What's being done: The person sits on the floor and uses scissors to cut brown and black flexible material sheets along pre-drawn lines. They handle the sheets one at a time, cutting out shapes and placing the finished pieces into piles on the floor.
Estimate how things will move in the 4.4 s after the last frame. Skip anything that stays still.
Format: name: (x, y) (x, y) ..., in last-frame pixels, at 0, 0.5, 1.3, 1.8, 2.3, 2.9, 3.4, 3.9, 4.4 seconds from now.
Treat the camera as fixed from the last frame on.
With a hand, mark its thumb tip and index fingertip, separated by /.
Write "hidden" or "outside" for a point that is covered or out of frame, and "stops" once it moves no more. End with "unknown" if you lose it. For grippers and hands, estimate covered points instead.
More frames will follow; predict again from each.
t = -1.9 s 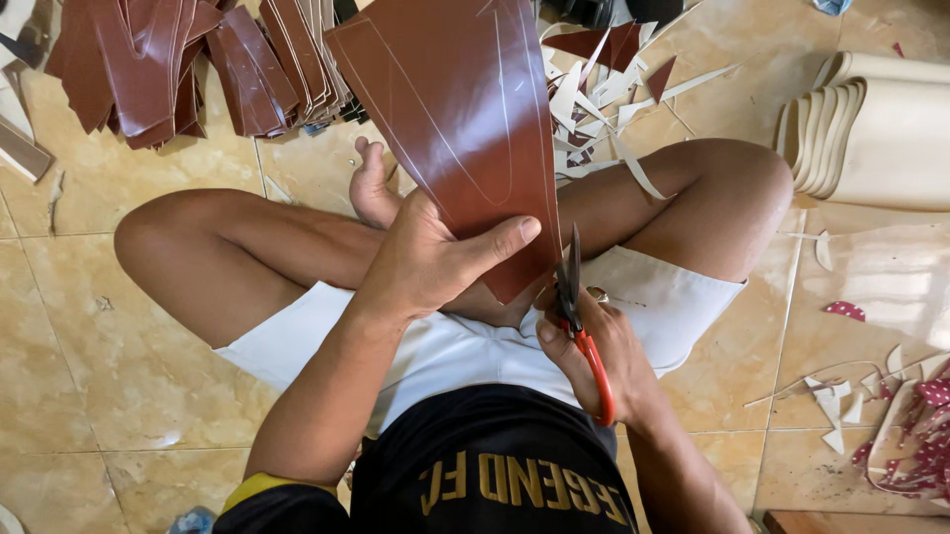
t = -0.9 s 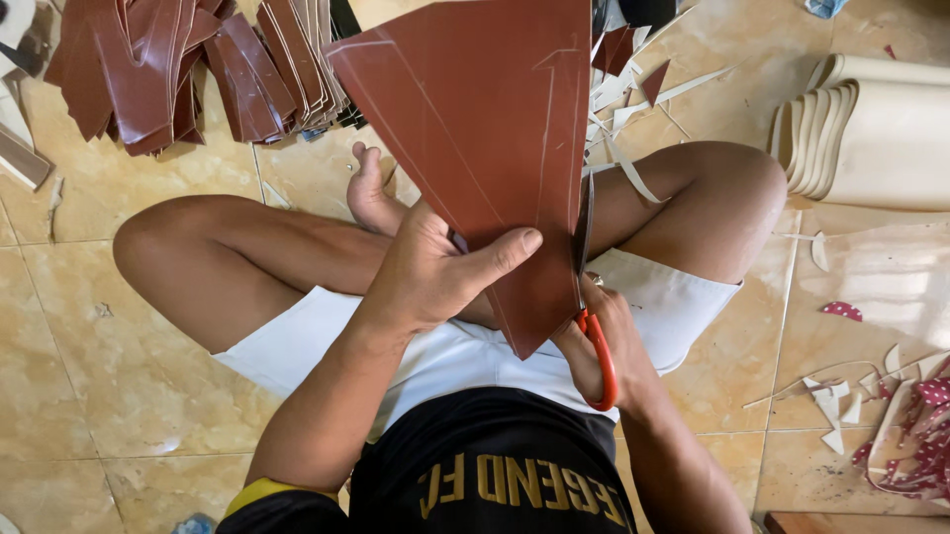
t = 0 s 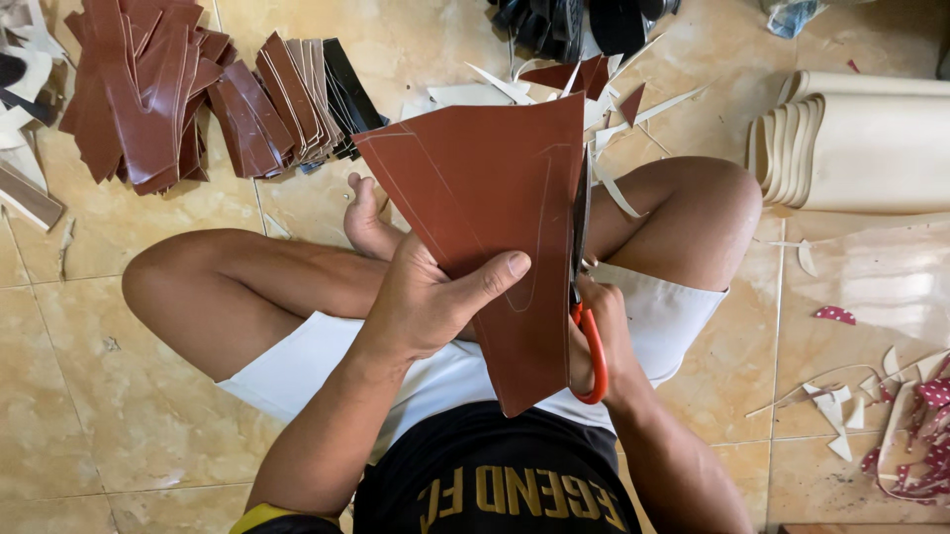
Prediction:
red-handled scissors: (579, 294) (593, 287) (605, 330) (606, 319) (537, 322) (539, 307) (542, 319) (538, 295) (533, 286)
brown leather sheet with traced outline: (497, 230) (507, 276) (455, 298) (444, 255) (514, 120) (516, 136) (501, 138) (505, 144) (504, 174)
left hand: (518, 261)/(524, 241) (522, 308)/(532, 277) (456, 340)/(475, 316) (389, 272)/(445, 217) (484, 211)/(435, 132) (500, 237)/(488, 160) (488, 227)/(466, 146) (496, 241)/(476, 155) (487, 222)/(475, 146)
right hand: (542, 297)/(541, 299) (571, 304)/(566, 301) (586, 357)/(591, 340) (584, 340)/(591, 362) (510, 338)/(511, 348) (508, 322)/(518, 305) (515, 323)/(525, 342) (511, 307)/(514, 308) (518, 318)/(515, 299)

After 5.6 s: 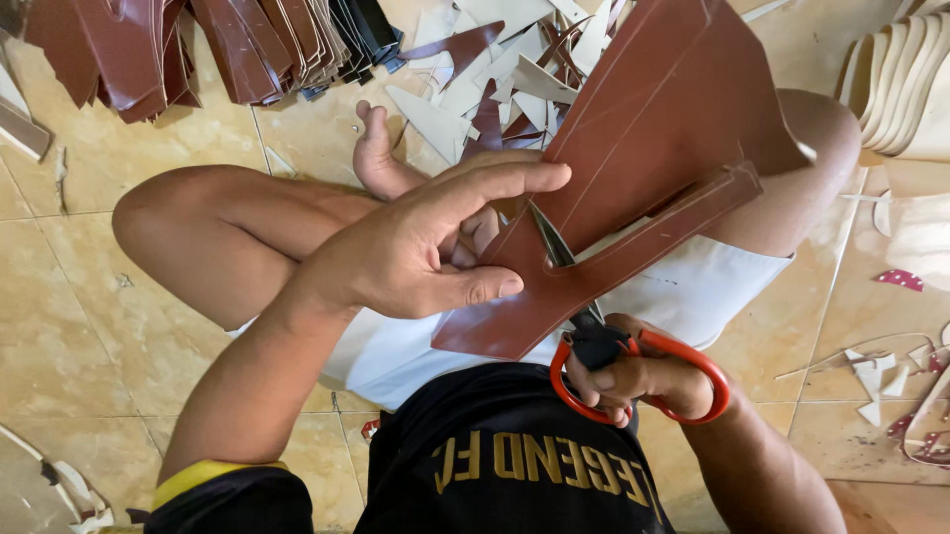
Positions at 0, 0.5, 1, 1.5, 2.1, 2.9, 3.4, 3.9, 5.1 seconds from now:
red-handled scissors: (597, 334) (610, 343) (601, 265) (578, 258) (607, 235) (616, 289) (641, 266) (596, 270) (587, 278)
brown leather sheet with traced outline: (609, 208) (596, 166) (593, 185) (577, 225) (605, 255) (530, 282) (431, 140) (411, 77) (473, 38)
left hand: (508, 291)/(549, 179) (545, 284)/(524, 160) (558, 249)/(529, 134) (549, 217)/(525, 104) (582, 254)/(571, 151) (533, 278)/(569, 216) (347, 33)/(326, 13) (425, 150)/(427, 138) (537, 205)/(511, 102)
right hand: (606, 385)/(601, 398) (560, 356)/(555, 360) (565, 314)/(552, 306) (567, 270)/(553, 281) (578, 247)/(568, 249) (588, 318)/(598, 299) (607, 264)/(606, 291) (569, 279)/(583, 288) (550, 287)/(561, 286)

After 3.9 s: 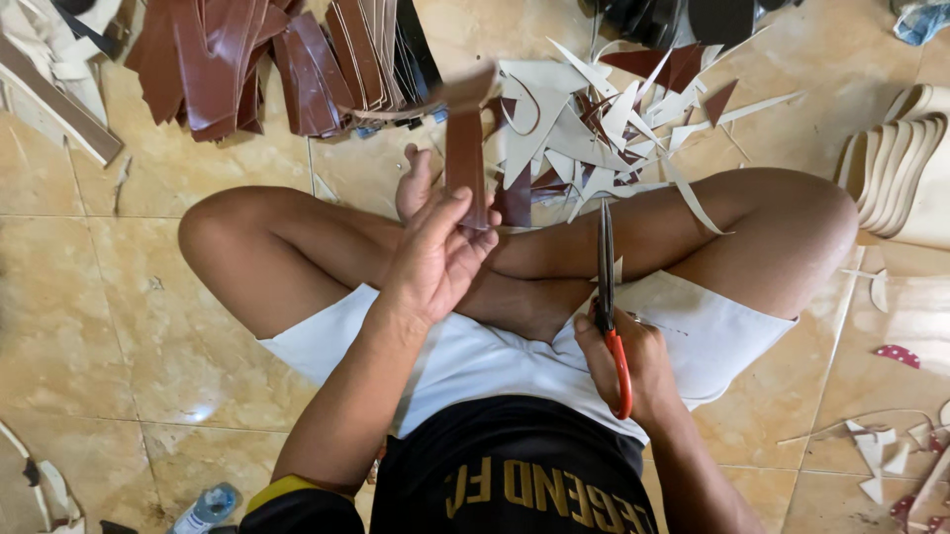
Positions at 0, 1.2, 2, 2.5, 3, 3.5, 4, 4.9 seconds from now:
red-handled scissors: (607, 317) (601, 321) (623, 306) (614, 334) (611, 311) (620, 337) (635, 310) (588, 323)
brown leather sheet with traced outline: (465, 133) (533, 110) (579, 122) (527, 162) (553, 186) (559, 195) (582, 222) (529, 123)
left hand: (468, 194)/(470, 184) (568, 248)/(556, 161) (594, 272)/(596, 194) (515, 210)/(471, 94) (577, 254)/(562, 158) (578, 239)/(562, 160) (605, 275)/(590, 197) (528, 203)/(512, 119)
right hand: (582, 323)/(594, 334) (567, 326)/(576, 328) (592, 318)/(587, 331) (583, 347)/(589, 383) (577, 342)/(582, 328) (582, 344)/(571, 336) (578, 331)/(580, 319) (563, 338)/(572, 345)

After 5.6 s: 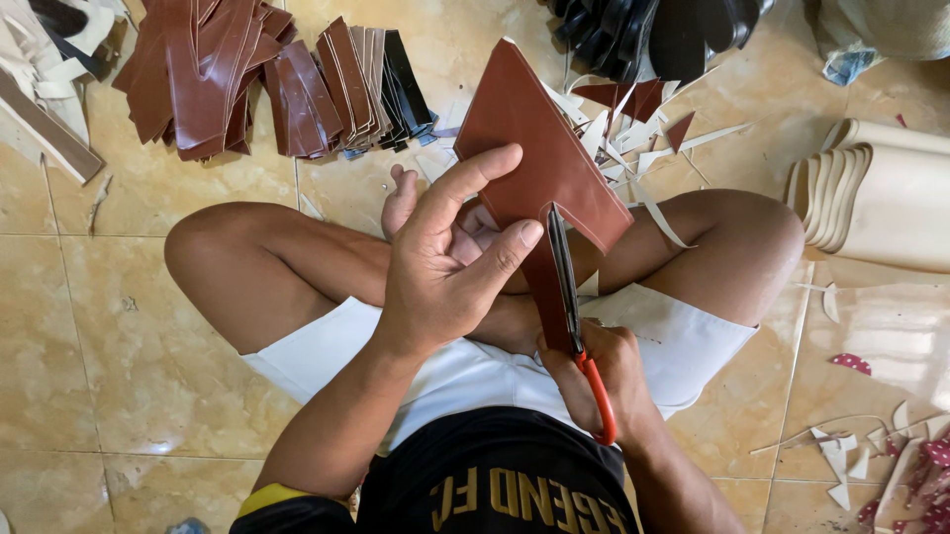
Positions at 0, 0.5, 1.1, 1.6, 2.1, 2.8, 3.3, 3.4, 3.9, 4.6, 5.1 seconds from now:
red-handled scissors: (574, 338) (590, 343) (615, 325) (641, 300) (759, 378) (727, 382) (732, 390) (757, 394) (769, 371) (773, 370) (753, 373)
brown leather sheet with traced outline: (534, 163) (541, 183) (280, 50) (210, 69) stops
large bunch of white and brown offcuts: (616, 136) (616, 136) (616, 136) (616, 136) (597, 157) outside outside outside outside hidden hidden
small handful of white and brown offcuts: hidden hidden hidden hidden hidden hidden hidden outside outside (823, 157) (763, 152)
left hand: (530, 237)/(511, 163) (527, 251)/(528, 171) (232, 98)/(194, 65) (454, 194)/(435, 137) (575, 192)/(618, 144) outside outside outside (551, 309)/(562, 301) (642, 218)/(665, 142) (711, 186)/(715, 168)
right hand: (550, 350)/(552, 352) (566, 354)/(583, 363) (591, 336)/(602, 334) (612, 303)/(621, 315) (731, 364)/(710, 377) (705, 366)/(681, 372) (717, 382)/(699, 389) (745, 388)/(721, 397) (753, 371)/(731, 379) (751, 356)/(723, 364) (726, 356)/(700, 365)

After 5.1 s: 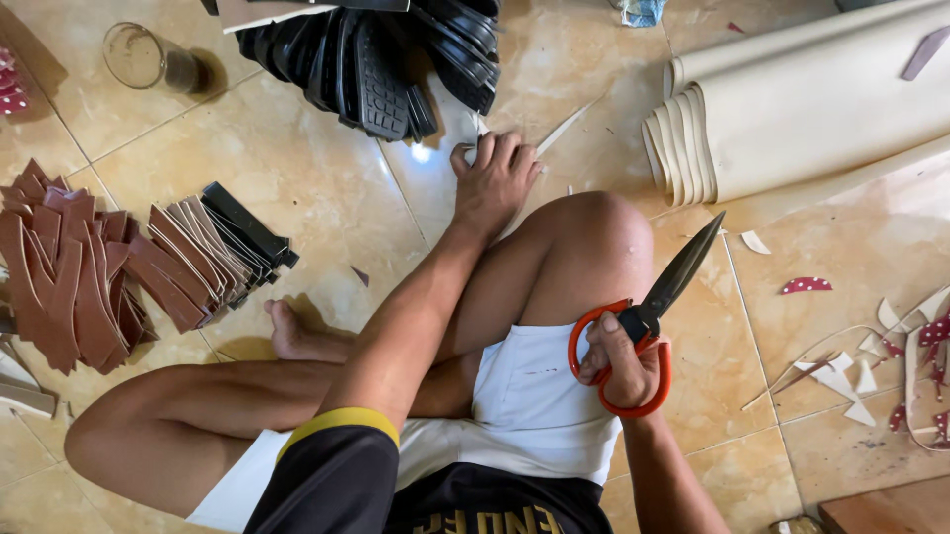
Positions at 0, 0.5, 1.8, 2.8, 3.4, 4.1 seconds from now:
red-handled scissors: (643, 320) (626, 325) (665, 306) (474, 391) (495, 404) (490, 387)
black leather sheet with traced outline: hidden hidden hidden (290, 284) (286, 306) (288, 332)
left hand: (543, 163)/(535, 147) (654, 80)/(656, 61) unknown
right hand: (611, 317)/(596, 335) (605, 326)/(591, 346) (624, 256)/(609, 269) (452, 413)/(457, 386) (464, 404)/(492, 421) (464, 403)/(481, 419)

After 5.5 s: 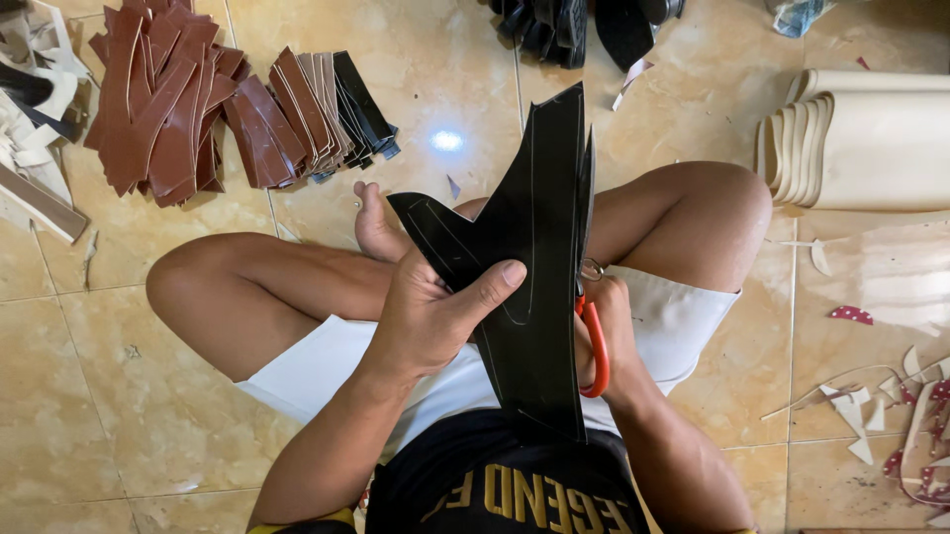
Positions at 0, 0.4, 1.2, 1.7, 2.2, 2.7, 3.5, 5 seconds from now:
red-handled scissors: (582, 288) (587, 285) (650, 243) (556, 292) (560, 304) (563, 302) (541, 311) (544, 309)
black leather sheet with traced outline: (522, 260) (531, 297) (490, 196) (423, 146) (451, 135) (458, 146) (497, 111) (502, 146)
left hand: (513, 271)/(517, 219) (525, 300)/(537, 250) (527, 302)/(483, 238) (524, 227)/(507, 185) (535, 227)/(506, 160) (526, 221)/(497, 152) (494, 231)/(485, 157) (490, 212)/(469, 127)
right hand: (538, 305)/(543, 301) (554, 299)/(559, 310) (572, 258)/(558, 271) (526, 303)/(534, 289) (527, 313)/(532, 320) (533, 300)/(539, 326) (518, 331)/(516, 308) (521, 323)/(535, 330)

